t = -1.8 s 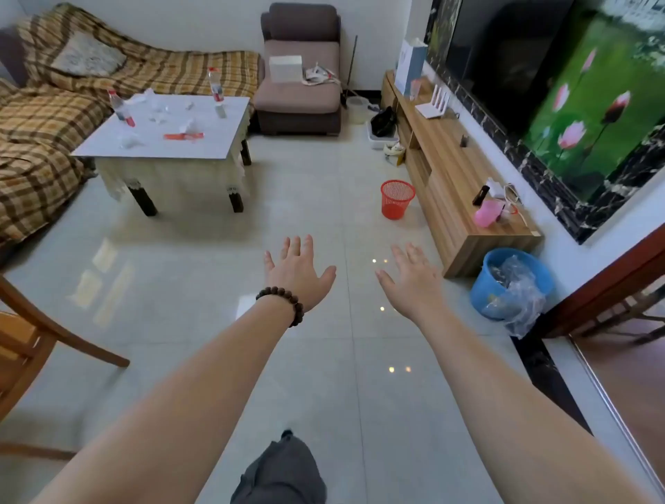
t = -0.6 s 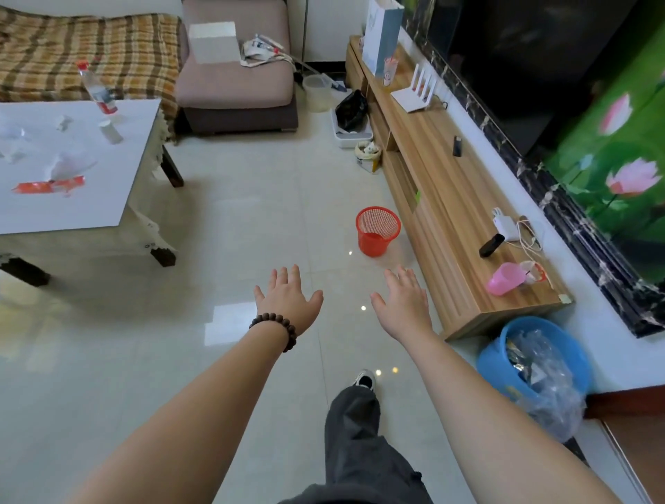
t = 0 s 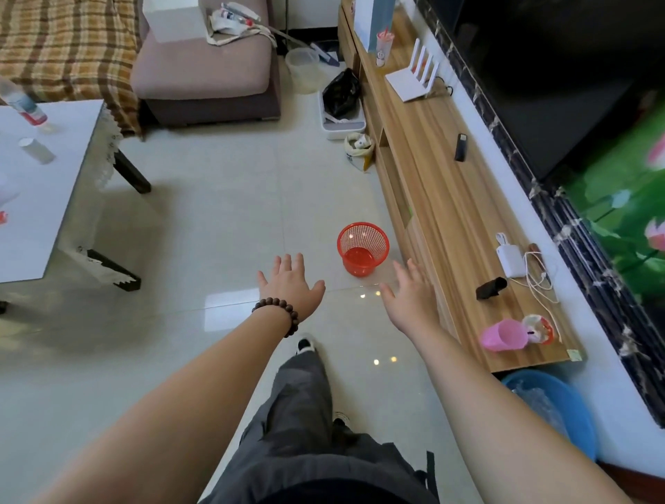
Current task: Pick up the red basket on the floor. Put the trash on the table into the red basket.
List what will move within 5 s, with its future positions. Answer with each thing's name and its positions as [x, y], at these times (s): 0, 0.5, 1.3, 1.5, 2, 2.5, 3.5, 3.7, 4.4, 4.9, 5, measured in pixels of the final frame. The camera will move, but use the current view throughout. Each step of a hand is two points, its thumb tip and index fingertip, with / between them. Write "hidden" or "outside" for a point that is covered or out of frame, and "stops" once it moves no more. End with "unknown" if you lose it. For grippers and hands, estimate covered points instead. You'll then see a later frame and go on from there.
red plastic basket: [363, 248] [363, 248] [363, 248] [363, 248] [369, 232] [364, 135] [99, 121] [38, 146] outside outside outside
left hand: [318, 278]/[297, 252] [335, 189]/[322, 180] [348, 225]/[336, 216] [347, 242]/[335, 228] [345, 221]/[340, 216] [333, 115]/[323, 113] [45, 137]/[30, 125] outside outside outside outside
right hand: [383, 283]/[396, 260] [389, 209]/[398, 196] [383, 233]/[388, 227] [382, 246]/[390, 236] [387, 220]/[392, 212] [398, 117]/[396, 106] [116, 76]/[95, 64] [42, 92]/[12, 82] outside outside outside

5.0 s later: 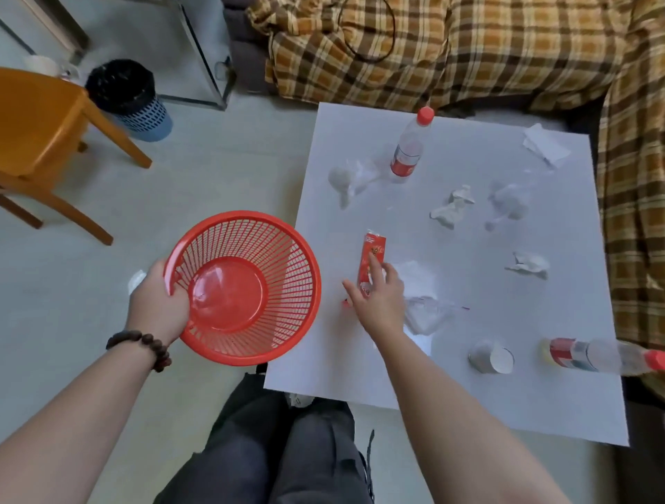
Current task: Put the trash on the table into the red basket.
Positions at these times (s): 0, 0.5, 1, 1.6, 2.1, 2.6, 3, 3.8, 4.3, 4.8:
red plastic basket: [242, 288] [251, 281] [292, 271] [298, 284] [250, 285] [254, 304] [262, 307] [307, 300] [315, 287] [314, 297]
flat white tissue: [416, 277] [396, 271] [385, 244] [269, 295] [231, 294] [242, 309] [236, 321] [266, 309] [285, 298] [290, 300]
red snack wrapper: [371, 260] [371, 260] [371, 260] [371, 260] [371, 260] [360, 272] [329, 244] [301, 271] [310, 268] [327, 272]
clear zip bag: [428, 314] [428, 314] [428, 314] [428, 314] [428, 314] [428, 314] [428, 314] [428, 314] [428, 314] [411, 298]
left hand: [176, 286]/[184, 264] [200, 267]/[212, 247] [229, 257]/[241, 237] [234, 263]/[242, 252] [191, 280]/[197, 262] [200, 300]/[208, 285] [198, 306]/[204, 288] [234, 289]/[246, 268] [256, 277]/[265, 262] [262, 283]/[270, 268]
right hand: [347, 279]/[370, 254] [392, 279]/[392, 288] [398, 234]/[389, 238] [288, 277]/[297, 254] [344, 296]/[364, 270] [359, 298]/[351, 291] [327, 286]/[315, 274] [282, 318]/[290, 274] [400, 317]/[423, 290] [422, 310]/[422, 283]

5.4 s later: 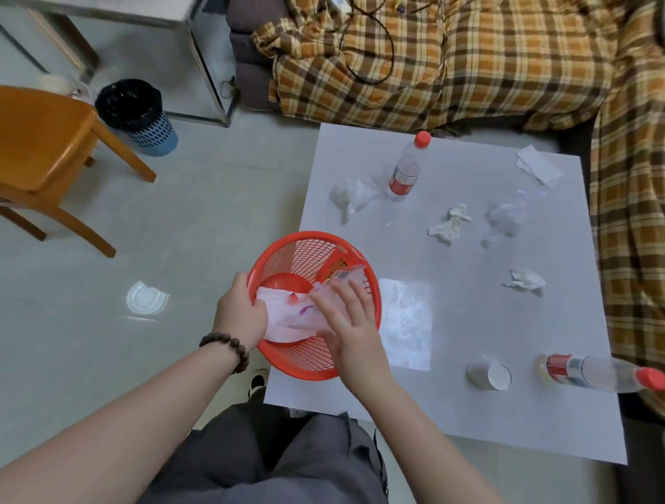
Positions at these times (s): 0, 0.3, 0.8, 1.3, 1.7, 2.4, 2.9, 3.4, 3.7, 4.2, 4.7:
red plastic basket: [314, 304] [343, 319] [332, 319] [340, 332] [399, 349] [402, 356] [428, 373] [554, 431] [537, 421] [514, 385] [553, 395]
flat white tissue: [281, 316] [293, 314] [291, 324] [305, 353] [369, 368] [411, 388] [423, 408] [512, 448] [501, 445] [500, 423] [562, 438]
red snack wrapper: [332, 270] [371, 290] [366, 301] [395, 355] [465, 374] [488, 344] [527, 371] outside outside [660, 435] outside
clear zip bag: [324, 301] [312, 308] [305, 316] [324, 333] [384, 348] [400, 363] [416, 382] [499, 420] [492, 420] [493, 393] [540, 417]
white paper cup: [489, 373] [489, 373] [489, 373] [489, 373] [489, 373] [488, 371] [539, 355] [485, 372] [505, 391] [513, 357] [540, 366]
plastic bottle with red cap and picture label: [600, 373] [600, 373] [600, 373] [600, 373] [600, 373] [600, 373] [600, 373] [600, 373] [600, 373] [600, 373] [622, 361]
left hand: [253, 295]/[260, 281] [275, 307]/[290, 287] [268, 305]/[277, 289] [283, 319]/[291, 307] [345, 333]/[347, 321] [371, 384]/[361, 376] [385, 397]/[381, 389] [484, 430]/[487, 398] [470, 416]/[467, 393] [463, 395]/[451, 373] [527, 432]/[511, 422]
right hand: [325, 324]/[315, 290] [321, 320]/[304, 298] [308, 336]/[304, 286] [394, 380]/[416, 348] [458, 407]/[470, 373] [498, 391]/[486, 358] [558, 380]/[571, 348] [505, 389]/[504, 349] [512, 408]/[526, 354] [637, 379]/outside outside

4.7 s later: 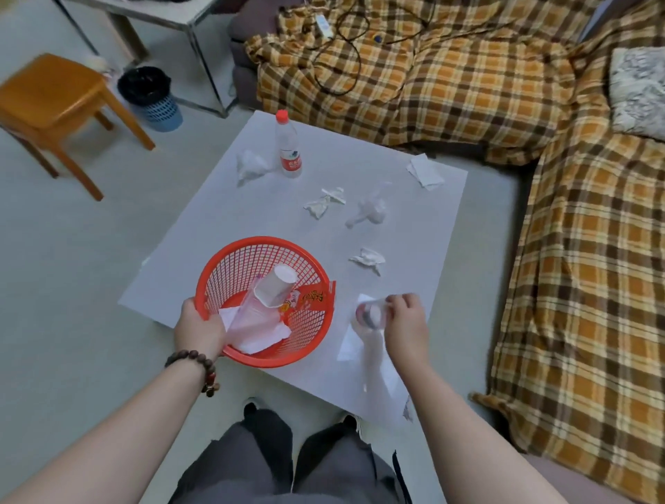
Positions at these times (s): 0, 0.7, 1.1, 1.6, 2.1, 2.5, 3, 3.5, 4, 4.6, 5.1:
red plastic basket: [264, 301] [313, 353] [318, 351] [365, 343] [545, 334] [590, 306] [494, 214] [396, 197] [371, 254] [400, 339] [386, 280]
flat white tissue: [257, 334] [287, 382] [301, 390] [350, 382] [534, 368] [575, 340] [501, 243] [415, 219] [401, 246] [417, 317] [411, 276]
red snack wrapper: [310, 297] [353, 371] [381, 372] [417, 373] [602, 361] [640, 334] [541, 218] [424, 182] [386, 216] [393, 292] [386, 241]
clear zip bag: [249, 316] [297, 357] [301, 365] [346, 357] [525, 344] [564, 317] [486, 228] [395, 212] [386, 255] [408, 333] [400, 287]
white paper cup: [275, 285] [307, 323] [331, 352] [389, 353] [568, 342] [606, 314] [514, 214] [407, 191] [370, 233] [385, 315] [380, 265]
plastic bottle with red cap and picture label: [374, 314] [292, 313] [297, 304] [349, 296] [506, 288] [539, 264] [457, 196] [354, 201] [337, 276] [378, 373] [359, 311]
small crumpled white tissue: [368, 259] [368, 259] [368, 259] [368, 259] [368, 259] [368, 259] [368, 259] hidden hidden [373, 259] [377, 192]
left hand: [213, 309]/[210, 303] [252, 333]/[263, 321] [253, 341]/[260, 329] [307, 324]/[312, 315] [484, 328]/[487, 309] [523, 298]/[529, 281] [450, 220]/[450, 213] [368, 225]/[358, 220] [384, 284]/[367, 286] [430, 368]/[417, 373] [408, 316]/[394, 315]
right hand: [392, 303]/[387, 306] [315, 289]/[313, 286] [296, 307]/[316, 251] [433, 349]/[445, 308] [626, 347]/[626, 305] outside/[663, 275] [550, 204]/[538, 172] [425, 157]/[408, 143] [371, 176]/[352, 173] [390, 255]/[374, 268] [369, 199]/[363, 202]

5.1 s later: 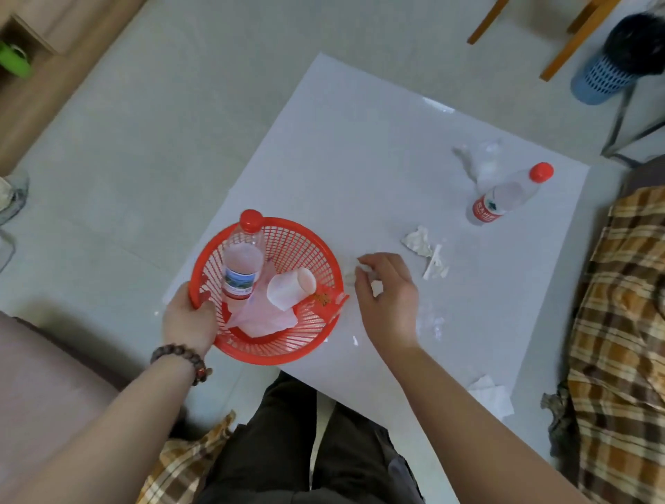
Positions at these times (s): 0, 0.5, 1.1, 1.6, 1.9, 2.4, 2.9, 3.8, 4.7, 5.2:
red plastic basket: [266, 290] [320, 266] [281, 305] [299, 312] [343, 301] [333, 304] [324, 281] [372, 277] [327, 303] [299, 336]
flat white tissue: [268, 323] [310, 307] [276, 341] [286, 350] hidden hidden hidden hidden hidden hidden
red snack wrapper: [324, 301] [332, 310] [341, 320] [353, 329] [366, 323] [388, 314] [382, 291] [424, 290] [386, 303] [360, 328]
clear zip bag: [255, 306] [301, 289] [271, 325] [282, 335] hidden hidden hidden hidden hidden hidden
white paper cup: [291, 288] [340, 269] [307, 302] [320, 311] [332, 307] [354, 300] [350, 271] [389, 271] [354, 292] [332, 311]
plastic bottle with red cap and picture label: [243, 258] [294, 230] [261, 271] [277, 277] [321, 263] [310, 269] [305, 244] [348, 240] [298, 278] [273, 297]
small crumpled white tissue: [373, 283] [345, 306] [300, 338] [309, 347] [335, 343] hidden hidden hidden hidden hidden
crumpled clear plastic bag: [429, 320] [429, 320] [420, 312] [410, 303] [356, 314] [344, 337] [338, 304] [377, 307] [352, 334] [330, 355]
twisted crumpled white tissue: [422, 247] [422, 247] [422, 247] [422, 247] [422, 247] [422, 247] [422, 247] [438, 228] [330, 298] [308, 316]
thin white paper strip: [431, 261] [431, 261] [431, 261] [431, 261] [431, 261] [431, 261] [431, 261] [431, 261] [431, 261] [402, 291]
left hand: [209, 303]/[215, 287] [255, 274]/[260, 257] [225, 321]/[227, 303] [241, 322]/[242, 302] [282, 303]/[283, 284] [277, 314]/[277, 297] [276, 293]/[280, 280] [320, 280]/[321, 266] [277, 333]/[276, 315] [251, 362]/[239, 344]
right hand: [362, 270]/[358, 261] [340, 299]/[343, 272] [398, 334]/[407, 292] [415, 316]/[415, 292] [369, 329]/[361, 300] [376, 312]/[391, 268] [415, 269]/[425, 239] [448, 249]/[444, 230] [426, 291]/[425, 263] [407, 299]/[402, 285]

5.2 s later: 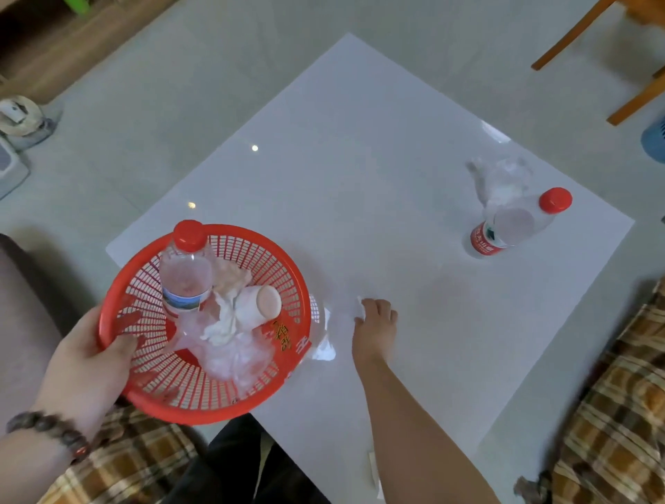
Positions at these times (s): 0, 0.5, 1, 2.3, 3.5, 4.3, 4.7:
red plastic basket: [205, 323] [232, 331] [216, 393] outside outside outside [575, 385]
red snack wrapper: [285, 336] [303, 351] hidden outside outside outside [636, 361]
white paper cup: [257, 307] [274, 319] [254, 383] [298, 503] outside outside [594, 331]
plastic bottle with red cap and picture label: [187, 270] [209, 279] [184, 332] [230, 457] outside [614, 383] [503, 346]
crumpled clear plastic bag: [233, 356] [248, 370] [206, 445] outside outside outside [622, 400]
twisted crumpled white tissue: [224, 303] [242, 316] [220, 385] outside outside [660, 398] [544, 331]
thin white paper strip: [361, 309] [332, 286] hidden outside hidden hidden hidden
folded white tissue: [375, 474] [375, 474] [375, 474] outside outside [651, 470] [578, 396]
left hand: [124, 337]/[124, 312] [157, 334]/[163, 314] [118, 395]/[131, 365] outside/[179, 500] outside [574, 440]/[566, 418] [510, 437]/[495, 406]
right hand: [364, 319]/[364, 301] [343, 290]/[336, 284] [226, 408]/[247, 365] outside outside outside outside/[630, 296]

